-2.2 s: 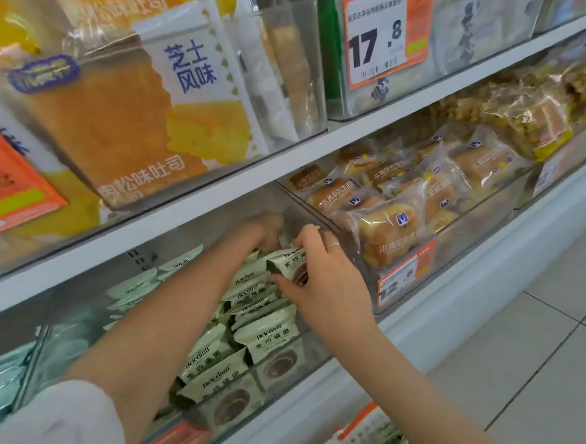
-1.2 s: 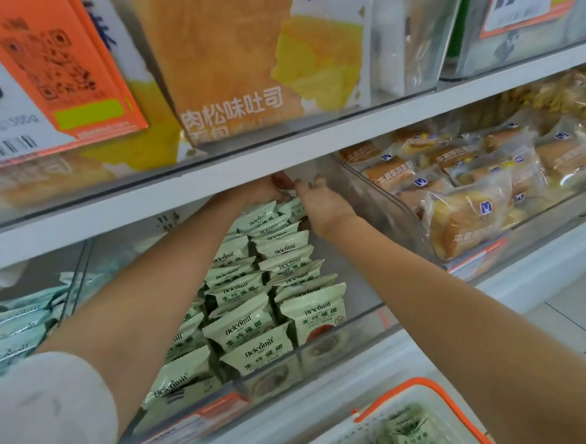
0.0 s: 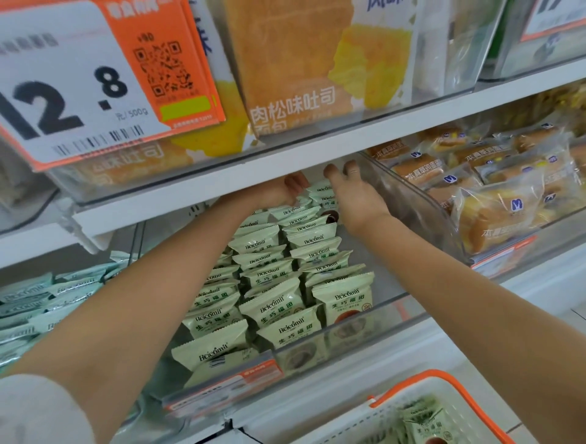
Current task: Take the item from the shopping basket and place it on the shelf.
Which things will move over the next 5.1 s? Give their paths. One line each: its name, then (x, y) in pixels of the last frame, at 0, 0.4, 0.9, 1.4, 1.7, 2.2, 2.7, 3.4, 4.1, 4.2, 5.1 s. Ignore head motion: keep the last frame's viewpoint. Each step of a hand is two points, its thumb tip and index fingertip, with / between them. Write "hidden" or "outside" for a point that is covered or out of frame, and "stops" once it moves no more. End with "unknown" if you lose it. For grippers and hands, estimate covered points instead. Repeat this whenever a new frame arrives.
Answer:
pale green snack packet: hidden hidden hidden outside outside outside outside outside (424, 403) (387, 295) (317, 196)
left hand: (291, 206)/(300, 190) (362, 241)/(376, 241) outside outside outside outside outside outside (265, 433)/(259, 350) (235, 410)/(248, 338) (262, 375)/(263, 332)
right hand: (360, 206)/(330, 169) (426, 284)/(401, 269) outside outside outside outside outside outside (419, 364)/(410, 308) (386, 279)/(391, 242) (354, 201)/(321, 183)

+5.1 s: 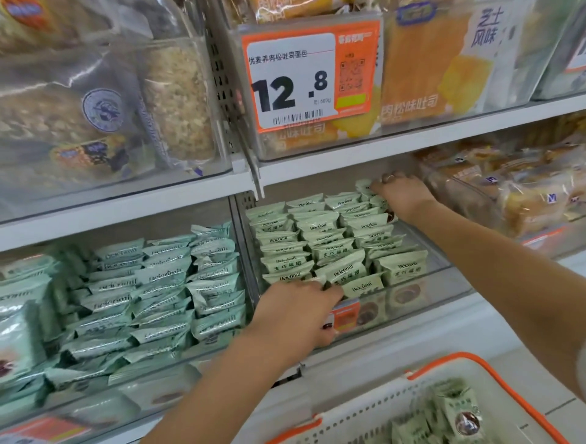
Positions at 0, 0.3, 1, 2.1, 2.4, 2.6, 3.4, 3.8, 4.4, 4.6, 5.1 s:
pale green snack packet: hidden hidden hidden outside outside outside (440, 439) (439, 184) (387, 195) (385, 196) (382, 203)
left hand: (342, 322)/(340, 290) (341, 319)/(339, 290) (332, 327)/(327, 280) outside outside outside outside/(465, 386) (361, 307)/(352, 262) (355, 328)/(340, 299) (354, 325)/(341, 300) (359, 318)/(345, 294)
right hand: (401, 197)/(371, 181) (398, 192)/(372, 184) (420, 210)/(396, 190) outside outside outside outside/(446, 420) (441, 185)/(450, 166) (402, 203)/(386, 189) (411, 200)/(390, 177) (413, 203)/(381, 187)

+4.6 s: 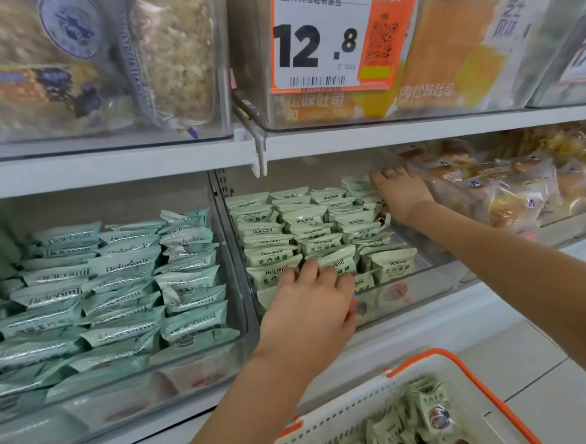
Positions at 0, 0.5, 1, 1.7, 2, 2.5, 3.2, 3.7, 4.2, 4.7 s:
pale green snack packet: hidden hidden hidden outside outside outside (492, 387) (392, 201) (387, 216) (381, 213)
left hand: (345, 324)/(332, 297) (351, 316)/(336, 290) (384, 352)/(387, 348) outside outside outside (420, 395)/(455, 310) (331, 332)/(345, 294) (341, 343)/(350, 298) (340, 339)/(349, 297)
right hand: (397, 199)/(377, 175) (401, 202)/(368, 184) (492, 308)/(487, 293) outside outside outside (484, 390)/(480, 361) (402, 193)/(389, 174) (391, 216)/(379, 193) (397, 220)/(373, 193)

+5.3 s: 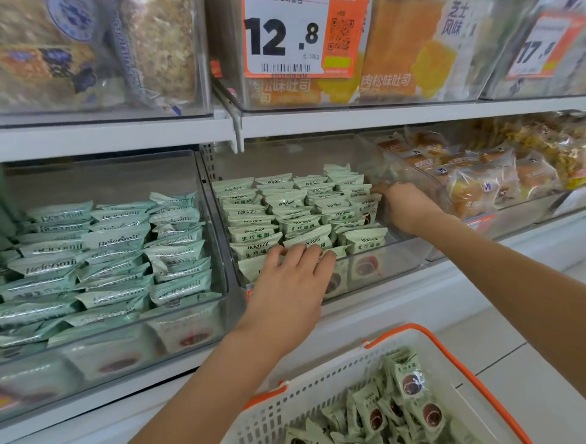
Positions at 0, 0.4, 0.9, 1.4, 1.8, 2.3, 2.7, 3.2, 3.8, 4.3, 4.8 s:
pale green snack packet: outside outside outside outside outside outside (449, 251) (380, 208) (371, 212) (376, 214) (376, 214)
left hand: (308, 300)/(321, 261) (331, 393)/(351, 388) outside outside outside outside (315, 317)/(327, 282) (310, 298)/(325, 269) (309, 299)/(323, 268) (320, 283)/(335, 253) (310, 442)/(330, 424)
right hand: (395, 207)/(370, 188) (437, 330)/(422, 323) outside outside outside outside (451, 253)/(437, 216) (397, 197)/(369, 194) (392, 210)/(363, 188) (409, 193)/(408, 179) outside

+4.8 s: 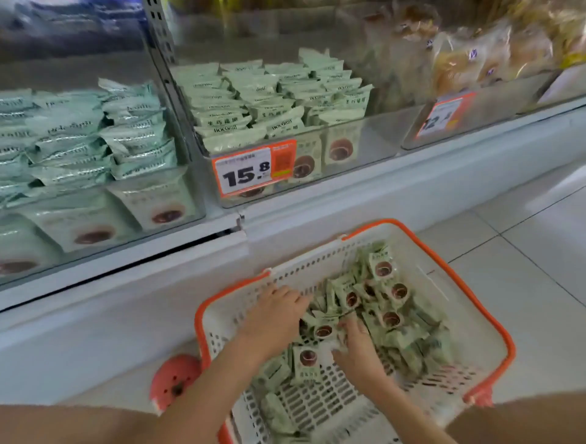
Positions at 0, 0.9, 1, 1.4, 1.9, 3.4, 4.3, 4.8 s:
pale green snack packet: (308, 362) (306, 343) (310, 326) (372, 234) (407, 170) (369, 102) (365, 107) (365, 107)
left hand: (290, 309)/(308, 296) (307, 380)/(304, 312) (311, 365)/(311, 301) (381, 272)/(381, 202) (415, 209)/(409, 127) (293, 153)/(313, 125) (321, 169)/(345, 152) (259, 379)/(264, 369)
right hand: (333, 345)/(337, 323) (290, 356)/(301, 326) (291, 343)/(303, 308) (375, 256)/(378, 209) (415, 183)/(422, 129) (373, 101)/(356, 76) (439, 95)/(425, 80) (286, 409)/(292, 387)

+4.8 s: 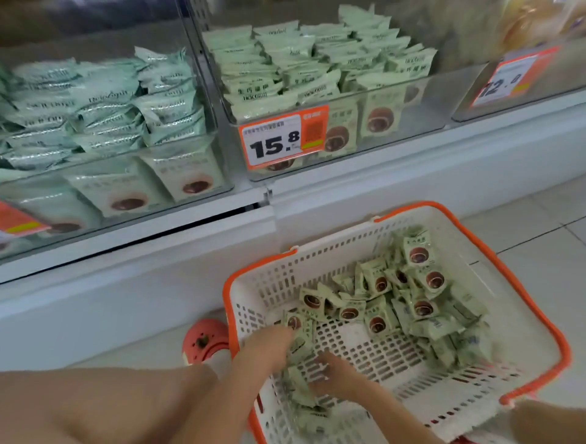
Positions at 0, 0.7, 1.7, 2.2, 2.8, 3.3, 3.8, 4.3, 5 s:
pale green snack packet: (299, 386) (330, 323) (423, 59) (495, 12) (411, 57) (423, 84) stops
pale green snack packet: (299, 346) (299, 346) (299, 346) (299, 346) (299, 346) (299, 346) (299, 346) (301, 350) (393, 262)
left hand: (281, 352)/(286, 343) (342, 355)/(335, 295) (454, 24)/(398, 15) (405, 67)/(363, 55) (304, 134)/(334, 89) (298, 146)/(336, 95) (282, 341)/(292, 329) (284, 342)/(284, 345) (393, 264)/(393, 222)
right hand: (306, 383)/(313, 363) (320, 300)/(319, 294) (440, 124)/(446, 85) (473, 32)/outside (436, 66)/(421, 55) (485, 7)/outside (321, 350)/(329, 329) (294, 363)/(301, 346) (442, 240)/(438, 193)

